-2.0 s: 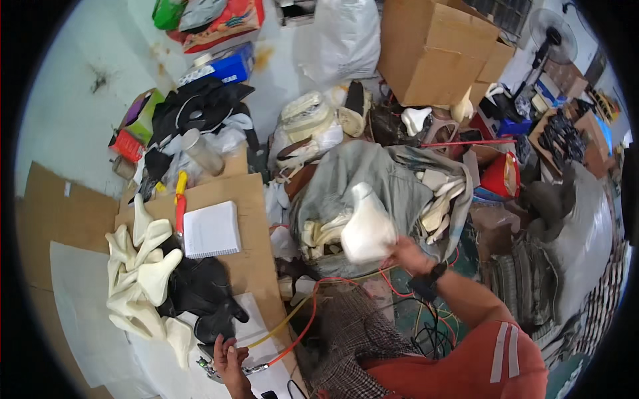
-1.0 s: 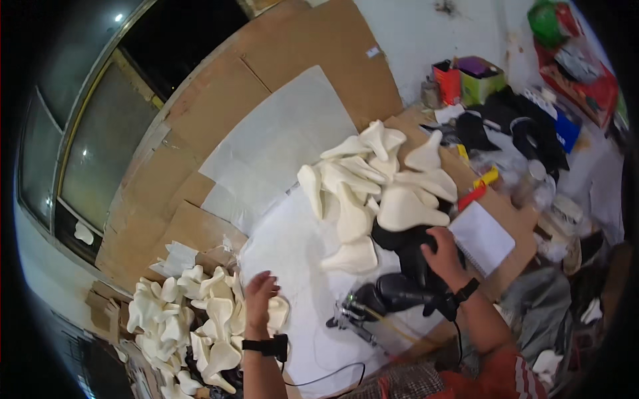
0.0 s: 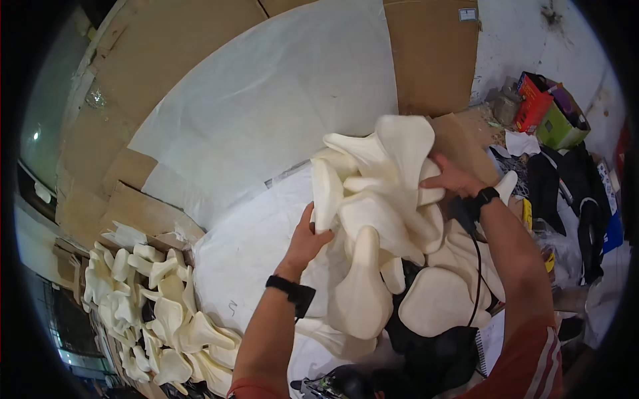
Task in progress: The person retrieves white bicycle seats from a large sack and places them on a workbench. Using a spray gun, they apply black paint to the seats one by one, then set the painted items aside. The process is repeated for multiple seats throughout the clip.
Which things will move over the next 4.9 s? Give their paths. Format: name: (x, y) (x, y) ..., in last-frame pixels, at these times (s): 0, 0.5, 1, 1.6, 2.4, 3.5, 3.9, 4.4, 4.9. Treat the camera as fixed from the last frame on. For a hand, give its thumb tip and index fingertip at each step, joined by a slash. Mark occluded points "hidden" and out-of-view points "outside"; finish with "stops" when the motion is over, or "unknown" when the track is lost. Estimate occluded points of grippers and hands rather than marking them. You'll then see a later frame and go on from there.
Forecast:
metal spray gun: (318, 388) (318, 388) (318, 388) (318, 388) (335, 391) outside hidden outside outside
white foam saddle: (326, 192) (260, 328) (271, 362) outside (302, 398) outside outside outside outside
white foam saddle: (361, 294) (325, 310) (325, 310) (325, 310) (325, 310) (325, 310) (325, 310) (325, 310) (281, 336)
white foam saddle: (379, 190) (267, 251) stops
white foam saddle: (377, 221) (311, 278) stops
white foam saddle: (361, 152) (336, 173) (312, 194) stops
white foam saddle: (405, 148) (375, 159) stops
white foam saddle: (427, 221) (413, 212) stops
left hand: (331, 235)/(316, 206) (262, 354)/(267, 336) (272, 371)/(281, 360) (294, 386)/(305, 385) (290, 365)/(296, 363) (247, 369)/(245, 362) (246, 360)/(247, 355) (262, 331)/(248, 320) (268, 322)/(275, 308)
right hand: (423, 182)/(423, 155) (388, 288)/(377, 259) (361, 286)/(365, 268) outside outside outside unknown

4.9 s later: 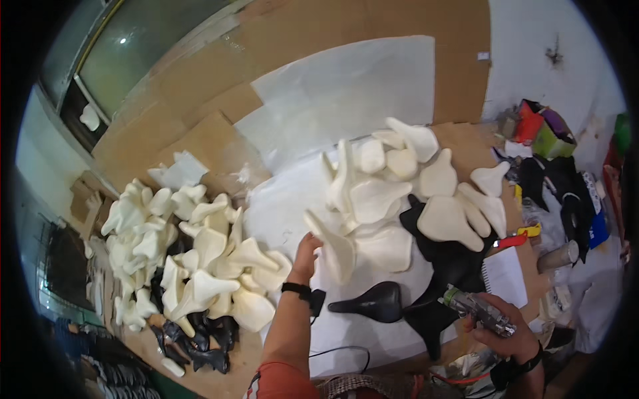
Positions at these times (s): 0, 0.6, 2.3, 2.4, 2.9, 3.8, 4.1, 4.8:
metal spray gun: (479, 310) (432, 316) (459, 291) (462, 289) (457, 280) (400, 318) (406, 310) (436, 281)
white foam saddle: (329, 178) (329, 178) (329, 178) (329, 178) (313, 176) (265, 290) (253, 284) (227, 290)
left hand: (325, 238)/(329, 233) (321, 282)/(322, 275) (286, 226)/(278, 218) (299, 216)/(293, 206) (309, 201)/(307, 197) (268, 309)/(267, 300) (256, 303)/(255, 293) (236, 306)/(236, 300)
right hand: (475, 334)/(476, 297) (429, 339)/(425, 303) (458, 312)/(456, 280) (460, 309)/(458, 278) (455, 301)/(450, 270) (400, 342)/(390, 304) (410, 332)/(403, 296) (433, 301)/(431, 292)

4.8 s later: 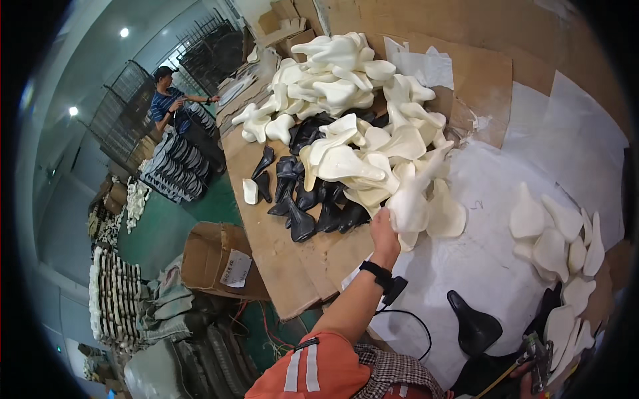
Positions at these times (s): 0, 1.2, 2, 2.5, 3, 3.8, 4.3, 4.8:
metal spray gun: (537, 361) (527, 378) (509, 395) (515, 381) (513, 391) (511, 393) (499, 368) (499, 330)
white foam saddle: (526, 214) (495, 235) hidden hidden hidden hidden hidden hidden
white foam saddle: (551, 252) (551, 252) (551, 252) (519, 215) (415, 141) hidden hidden hidden
white foam saddle: (534, 259) (534, 259) (534, 259) (534, 259) (534, 259) (538, 241) (484, 229) (428, 184)
left hand: (387, 211)/(389, 206) (477, 244)/(474, 244) (540, 243)/(535, 241) (494, 201)/(498, 196) (406, 177)/(411, 178) (520, 242)/(519, 240) (467, 230)/(469, 229) (414, 200)/(413, 198)
right hand: (525, 372)/(528, 365) (533, 388)/(550, 364) outside/(539, 383) (521, 394)/(544, 367) outside/(540, 376) outside/(543, 380) (506, 379)/(524, 360) (514, 341)/(533, 321)

